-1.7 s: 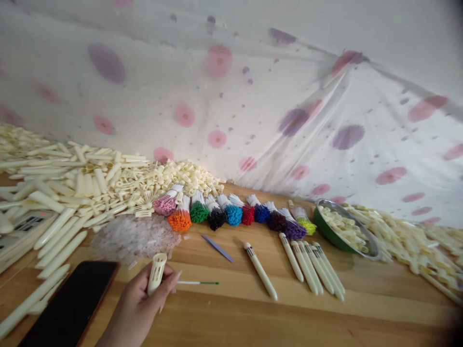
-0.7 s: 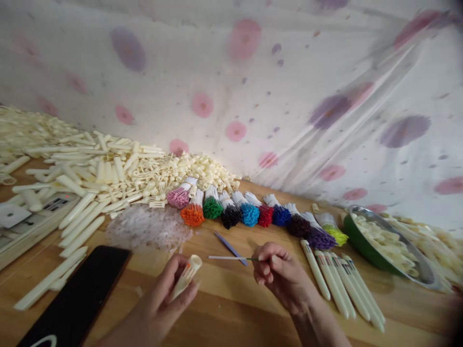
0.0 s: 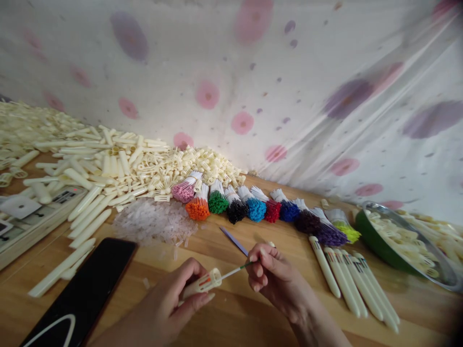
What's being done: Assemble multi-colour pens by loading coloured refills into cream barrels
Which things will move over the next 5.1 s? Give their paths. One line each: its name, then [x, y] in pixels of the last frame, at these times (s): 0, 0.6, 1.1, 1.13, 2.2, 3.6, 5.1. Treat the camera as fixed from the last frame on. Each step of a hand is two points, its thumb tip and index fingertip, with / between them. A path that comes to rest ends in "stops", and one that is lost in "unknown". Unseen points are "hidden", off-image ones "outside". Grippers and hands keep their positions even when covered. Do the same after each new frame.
cream slotted pen barrel: [197, 287] [198, 289] [200, 287] [199, 287] [199, 286] [200, 300] [181, 253]
green-tipped refill: [231, 273] [224, 278] [222, 279] [222, 279] hidden hidden hidden
blue tweezers: [234, 242] [234, 242] [234, 242] [234, 242] [241, 236] [241, 298] [242, 246]
left hand: [209, 290]/[205, 292] [211, 292]/[206, 294] [213, 291]/[208, 295] [213, 290]/[208, 295] [210, 288]/[212, 284] [202, 303]/[214, 299] [186, 254]/[190, 242]
right hand: [260, 252]/[252, 259] [248, 255]/[243, 264] [245, 259]/[239, 270] [242, 260]/[238, 271] [245, 239]/[238, 239] [256, 294]/[241, 292] [242, 247]/[242, 248]

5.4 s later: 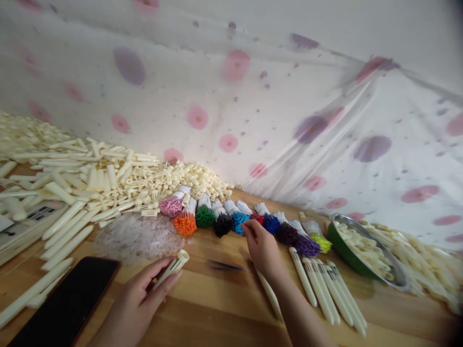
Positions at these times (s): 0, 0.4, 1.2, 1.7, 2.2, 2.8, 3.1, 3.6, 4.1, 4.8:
cream slotted pen barrel: [170, 271] [172, 273] [172, 274] [173, 275] [210, 228] [192, 261] [169, 271] [155, 268] [176, 284] [185, 295]
black-tipped refill: hidden hidden hidden hidden hidden [223, 272] [205, 276] [197, 272] [229, 267] [215, 288]
left hand: [176, 274]/[179, 262] [177, 272]/[179, 261] [177, 276]/[180, 262] [177, 277]/[182, 263] [214, 228]/[216, 229] [209, 263]/[205, 259] [186, 274]/[181, 280] [182, 267]/[169, 277] [186, 286]/[187, 287] [193, 302]/[202, 288]
right hand: [244, 227]/[240, 232] [228, 220]/[232, 221] [229, 213]/[232, 214] [226, 211]/[229, 209] [223, 210]/[227, 207] [229, 270]/[235, 278] [226, 263]/[225, 262] [223, 272]/[222, 262] [255, 258]/[254, 263] [238, 284]/[238, 289]

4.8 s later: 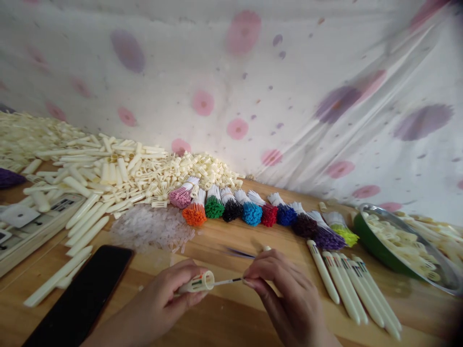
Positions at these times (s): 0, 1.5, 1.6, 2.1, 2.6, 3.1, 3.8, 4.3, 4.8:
cream slotted pen barrel: [194, 284] [193, 284] [194, 287] [192, 286] [193, 289] [195, 293] [198, 301] [190, 273] [191, 267]
blue tweezers: [242, 254] [240, 251] [240, 249] [236, 292] [234, 296] [238, 299] [233, 300] [241, 251] [244, 257]
left hand: [202, 292]/[211, 278] [198, 292]/[210, 271] [200, 295]/[213, 273] [197, 294]/[214, 271] [198, 297]/[214, 273] [199, 306]/[212, 269] [199, 312]/[204, 301] [195, 276]/[197, 267] [198, 269]/[197, 266]
right hand: [248, 279]/[247, 285] [240, 254]/[239, 252] [244, 249]/[242, 250] [247, 296]/[237, 294] [241, 296]/[233, 300] [250, 294]/[237, 303] [249, 302]/[236, 307] [241, 253]/[241, 255] [255, 211]/[257, 213]

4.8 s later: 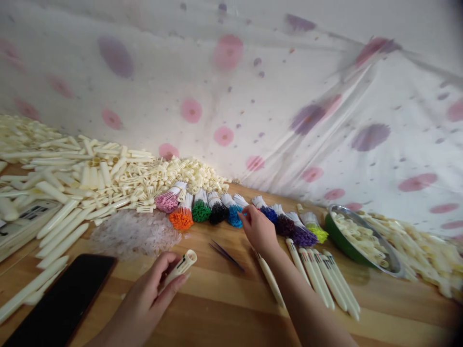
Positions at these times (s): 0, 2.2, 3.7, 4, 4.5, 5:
cream slotted pen barrel: [178, 271] [178, 272] [181, 286] [183, 288] [187, 296] [186, 293]
light-blue-tipped refill: hidden hidden [222, 278] [214, 285] [205, 294] [200, 290]
left hand: [185, 272]/[184, 269] [182, 275]/[184, 269] [186, 290]/[203, 273] [188, 293]/[204, 276] [196, 299]/[209, 294] [194, 299]/[209, 281]

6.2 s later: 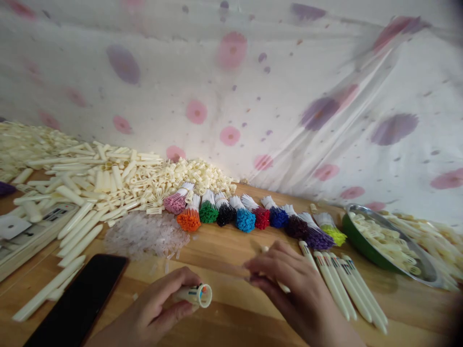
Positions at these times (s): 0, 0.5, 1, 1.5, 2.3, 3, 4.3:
cream slotted pen barrel: [192, 295] [194, 297] [195, 299] [196, 296] [195, 284] [188, 271] [191, 275]
blue tweezers: [245, 274] [230, 296] [228, 298] [229, 296] [242, 276] [237, 257] [237, 257]
left hand: [189, 302]/[200, 286] [189, 304]/[202, 286] [192, 305]/[205, 290] [193, 301]/[206, 289] [191, 288]/[200, 275] [188, 275]/[192, 264] [191, 281]/[197, 267]
right hand: [251, 272]/[243, 266] [249, 299]/[235, 293] [248, 304]/[231, 296] [245, 297]/[233, 297] [248, 272]/[242, 270] [267, 209]/[269, 209] [260, 207]/[262, 204]

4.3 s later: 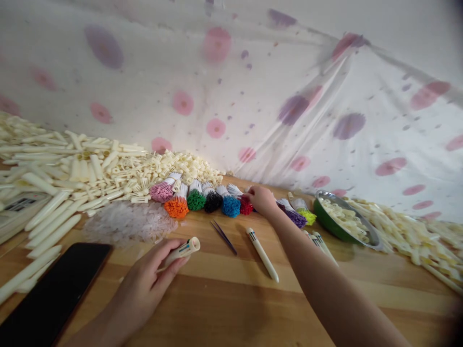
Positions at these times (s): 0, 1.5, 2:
cream slotted pen barrel: [179, 254] [186, 264] [184, 262]
left hand: [179, 259]/[185, 247] [186, 270]/[196, 256] [183, 268]/[191, 254]
right hand: [244, 195]/[246, 193] [216, 271]/[209, 270] [225, 242]/[229, 238]

